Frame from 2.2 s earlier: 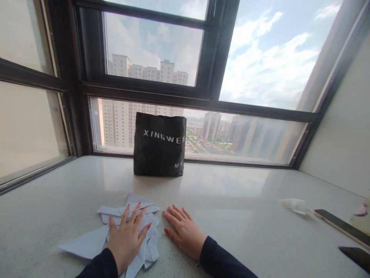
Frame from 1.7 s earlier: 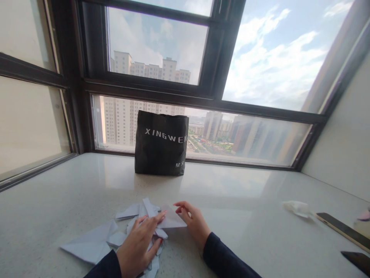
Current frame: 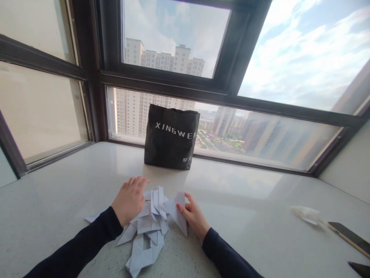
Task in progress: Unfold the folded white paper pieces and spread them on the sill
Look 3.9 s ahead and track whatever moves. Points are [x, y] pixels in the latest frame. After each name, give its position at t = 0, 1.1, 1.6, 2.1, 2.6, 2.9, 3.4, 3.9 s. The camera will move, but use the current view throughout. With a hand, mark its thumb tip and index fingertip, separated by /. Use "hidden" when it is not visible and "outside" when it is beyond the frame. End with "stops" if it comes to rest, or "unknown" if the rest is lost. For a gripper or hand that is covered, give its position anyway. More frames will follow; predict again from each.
triangular folded white paper: [178, 211] [178, 211] [178, 215] [173, 201] [175, 204] [195, 191] [187, 193] [185, 193]
triangular folded white paper: [92, 219] hidden [163, 204] [165, 205] hidden hidden hidden hidden
right hand: [177, 204]/[179, 197] [177, 204]/[179, 196] [177, 206]/[181, 191] [174, 207]/[185, 188] [171, 209]/[173, 197] [191, 193]/[187, 194] [186, 197]/[186, 199] [184, 199]/[184, 199]

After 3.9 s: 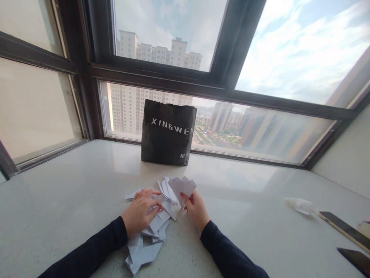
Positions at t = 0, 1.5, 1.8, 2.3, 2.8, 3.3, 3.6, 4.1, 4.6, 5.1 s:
triangular folded white paper: [183, 188] [188, 185] [188, 185] [183, 187] [176, 193] [175, 193] [183, 191] [181, 187] [169, 195] [165, 200]
triangular folded white paper: [164, 204] [150, 178] [153, 179] [156, 194] hidden hidden hidden hidden hidden hidden
triangular folded white paper: hidden hidden hidden hidden [160, 205] [153, 179] [158, 183] [171, 195] hidden hidden
left hand: [158, 209]/[161, 211] [142, 191]/[151, 179] [141, 194]/[150, 188] [148, 194]/[153, 195] [156, 196]/[161, 190] [149, 187]/[149, 182] [150, 191]/[152, 185] [157, 200]/[157, 183] unknown
right hand: [181, 195]/[181, 195] [189, 189]/[187, 188] [190, 188]/[187, 187] [185, 191]/[181, 189] [179, 196]/[177, 192] [178, 197]/[175, 194] [187, 197]/[184, 197] [186, 191]/[186, 197] [171, 204]/[171, 204] [168, 207]/[170, 212]

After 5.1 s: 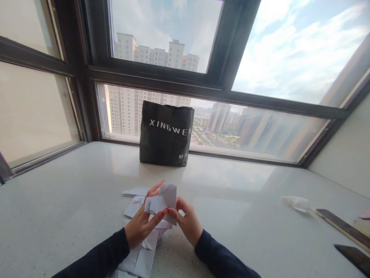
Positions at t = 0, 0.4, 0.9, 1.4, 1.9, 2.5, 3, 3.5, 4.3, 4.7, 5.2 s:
triangular folded white paper: [164, 202] [163, 207] [162, 207] [162, 205] [163, 201] [163, 200] [162, 202] [162, 202] [163, 201] [186, 180] [185, 187]
left hand: [163, 209]/[166, 191] [162, 203]/[162, 189] [164, 204]/[162, 207] [168, 215]/[166, 209] [167, 209]/[166, 208] [164, 205]/[164, 201] [167, 216]/[162, 198] [167, 220]/[160, 199] [167, 220]/[163, 201] [164, 209]/[159, 192] [164, 210]/[164, 200]
right hand: [167, 208]/[169, 213] [168, 208]/[170, 212] [170, 204]/[171, 205] [171, 204]/[173, 210] [174, 200]/[175, 209] [174, 201]/[168, 195] [174, 201]/[168, 196] [174, 200]/[167, 195] [174, 203]/[171, 210] [190, 190]/[191, 200] [194, 185]/[190, 186]

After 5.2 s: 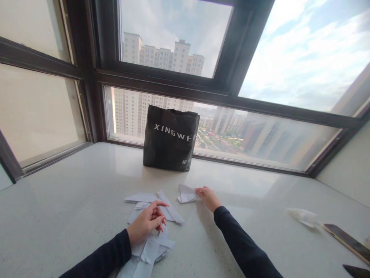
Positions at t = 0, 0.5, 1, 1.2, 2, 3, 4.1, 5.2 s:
long narrow folded white paper: [171, 208] [171, 208] [172, 199] [177, 194] [171, 198] [167, 220] [171, 219] [184, 217]
long narrow folded white paper: [165, 242] [165, 242] [165, 242] [165, 242] [164, 228] [177, 218] hidden hidden
left hand: [166, 218]/[167, 207] [164, 219]/[166, 216] [161, 212]/[163, 212] [153, 200]/[155, 199] [165, 231]/[158, 224] unknown
right hand: [197, 192]/[193, 192] [182, 206]/[181, 201] [178, 213]/[181, 213] [182, 207]/[184, 200] [182, 208]/[178, 208] [173, 219]/[174, 215] [173, 218]/[173, 222] [194, 216]/[197, 220]

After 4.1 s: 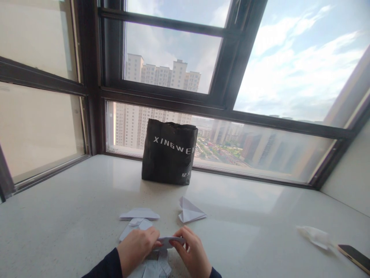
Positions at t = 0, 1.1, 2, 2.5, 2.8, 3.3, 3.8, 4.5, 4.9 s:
long narrow folded white paper: [170, 242] [184, 240] [181, 232] [182, 232] [180, 235] [180, 235] [184, 229] [186, 225] [178, 232]
long narrow folded white paper: [139, 214] [139, 214] [139, 214] [142, 216] [143, 218] [137, 198] [156, 218] [159, 230] [154, 231]
left hand: [158, 244]/[154, 245] [157, 229]/[157, 236] [131, 206]/[134, 198] [142, 225]/[143, 209] [146, 217]/[142, 213] [133, 198]/[133, 197] [155, 217]/[146, 209] [161, 233]/[156, 222] [162, 236]/[162, 226]
right hand: [172, 240]/[173, 245] [195, 238]/[199, 242] [199, 238]/[198, 240] [198, 235]/[198, 238] [196, 236]/[197, 241] [196, 237]/[196, 242] [198, 232]/[199, 235] [200, 231]/[200, 233] [192, 237]/[192, 241]

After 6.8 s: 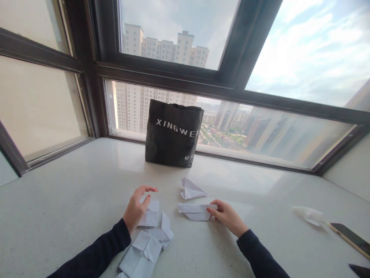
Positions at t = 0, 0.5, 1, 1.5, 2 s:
square folded white paper: [150, 214] [149, 214] [154, 206] [164, 218] [167, 221]
square folded white paper: [164, 230] [164, 230] [164, 230] [171, 223] [171, 221]
left hand: [150, 198]/[156, 193] [152, 202]/[150, 196] [155, 191]/[152, 195] [164, 204]/[170, 207] [167, 209]/[166, 200]
right hand: [207, 209]/[209, 211] [209, 204]/[210, 199] [174, 228]/[173, 214] [177, 224]/[181, 233] [178, 222]/[180, 230]

